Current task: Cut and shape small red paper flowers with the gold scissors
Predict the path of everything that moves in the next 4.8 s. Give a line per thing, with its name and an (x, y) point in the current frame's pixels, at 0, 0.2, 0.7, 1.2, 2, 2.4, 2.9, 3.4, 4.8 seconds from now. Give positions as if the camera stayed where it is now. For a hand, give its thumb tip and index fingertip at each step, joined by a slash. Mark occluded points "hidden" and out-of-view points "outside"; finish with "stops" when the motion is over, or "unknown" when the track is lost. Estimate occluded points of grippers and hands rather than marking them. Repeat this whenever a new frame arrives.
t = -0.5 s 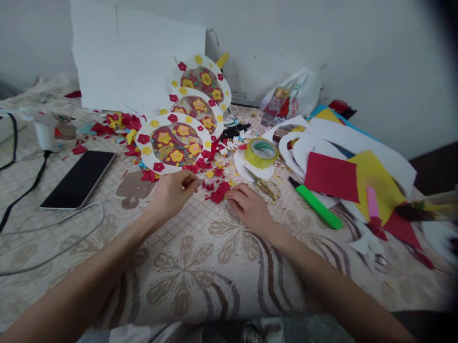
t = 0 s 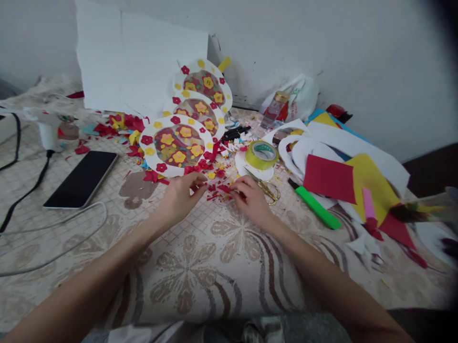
red paper piece: (225, 190) (231, 194) (228, 198) (224, 188) (226, 200) (228, 199) (227, 195) (230, 188) (236, 202)
left hand: (206, 188)/(207, 183) (213, 194)/(214, 190) (222, 202)/(224, 195) (220, 188)/(222, 192) (227, 204)/(222, 204) (226, 203)/(222, 203) (222, 204)/(217, 198) (225, 205)/(223, 198) (227, 205)/(222, 197)
right hand: (233, 192)/(229, 192) (235, 195)/(235, 199) (241, 200)/(231, 193) (243, 204)/(230, 193) (229, 204)/(231, 204) (231, 201)/(233, 204) (237, 203)/(227, 196) (238, 200)/(230, 191) (233, 204)/(234, 192)

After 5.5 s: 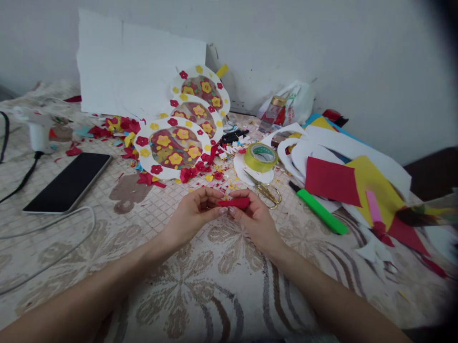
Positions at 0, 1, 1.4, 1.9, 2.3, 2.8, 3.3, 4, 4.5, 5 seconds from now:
left hand: (227, 210)/(223, 198) (226, 212)/(222, 212) (225, 213)/(221, 214) (226, 211)/(224, 214) (226, 209)/(221, 214) (226, 205)/(224, 215) (227, 210)/(224, 214) (225, 204)/(225, 215) (227, 210)/(221, 215) (224, 204)/(217, 211)
right hand: (230, 209)/(232, 197) (232, 206)/(230, 205) (231, 207)/(230, 206) (230, 207)/(230, 207) (233, 204)/(230, 208) (231, 207)/(229, 208) (232, 205)/(230, 208) (232, 205)/(230, 208) (230, 207)/(230, 210) (227, 212)/(226, 211)

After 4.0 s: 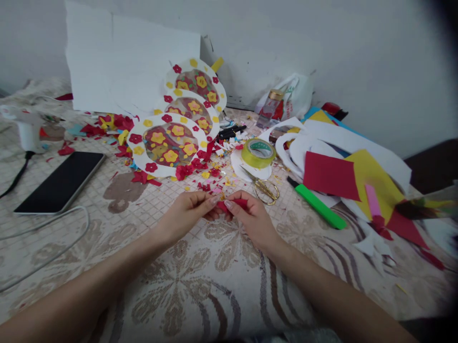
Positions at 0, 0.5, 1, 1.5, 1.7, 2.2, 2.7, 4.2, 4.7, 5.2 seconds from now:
red paper piece: (230, 205) (232, 206) (230, 203) (232, 203) (230, 202) (230, 204) (229, 202) (227, 204) (225, 192) (211, 175)
gold scissors: (261, 188) (261, 188) (261, 188) (261, 188) (261, 188) (261, 188) (261, 188) (261, 188) (258, 184) (243, 193)
left hand: (220, 201)/(221, 212) (222, 207)/(217, 212) (219, 201)/(212, 209) (220, 202)/(215, 208) (223, 206)/(221, 205) (221, 205)/(217, 209) (220, 203)/(215, 207) (220, 203)/(214, 211) (216, 196)/(210, 202) (204, 180)/(201, 186)
right hand: (227, 202)/(226, 205) (225, 204)/(226, 207) (222, 209)/(221, 208) (223, 208)/(219, 208) (224, 207)/(220, 209) (220, 210)/(218, 213) (219, 211)/(219, 213) (236, 195)/(232, 200) (261, 187)/(266, 187) (236, 207)/(239, 202)

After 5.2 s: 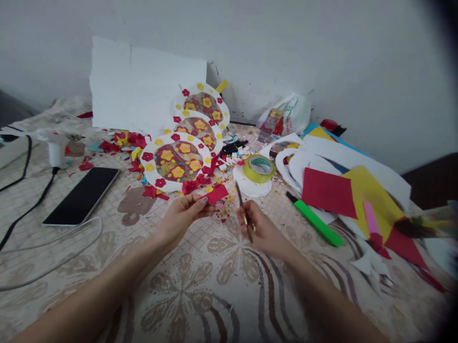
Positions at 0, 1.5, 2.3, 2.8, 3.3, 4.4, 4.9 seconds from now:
red paper piece: (215, 194) (220, 199) (220, 199) (213, 207) (224, 218) (225, 227) (225, 220)
gold scissors: (243, 212) (226, 228) (226, 228) (238, 213) (260, 202) stops
left hand: (209, 200)/(206, 204) (213, 204)/(209, 209) (212, 204)/(209, 208) (214, 205)/(211, 210) (222, 220)/(225, 222) (223, 230)/(220, 224) (223, 226)/(221, 222)
right hand: (238, 224)/(240, 218) (227, 237)/(228, 247) (227, 237)/(227, 247) (231, 221)/(237, 230) (238, 218)/(233, 212) (233, 227)/(228, 225) (232, 227)/(227, 223)

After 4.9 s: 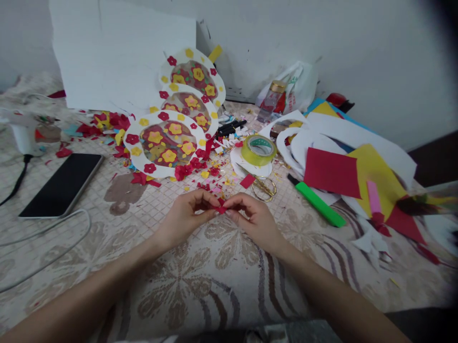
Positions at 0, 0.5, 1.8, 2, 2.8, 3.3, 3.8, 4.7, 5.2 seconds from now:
left hand: (219, 212)/(217, 208) (221, 208)/(220, 210) (222, 210)/(217, 205) (221, 208)/(216, 204) (219, 206)/(214, 203) (222, 203)/(221, 210) (216, 199)/(221, 213) (221, 207)/(221, 217) (222, 209)/(221, 215)
right hand: (229, 213)/(224, 208) (229, 208)/(229, 208) (227, 209)/(229, 207) (231, 202)/(228, 203) (238, 195)/(227, 211) (229, 207)/(232, 214) (231, 203)/(231, 209) (228, 206)/(229, 213) (226, 208)/(227, 214)

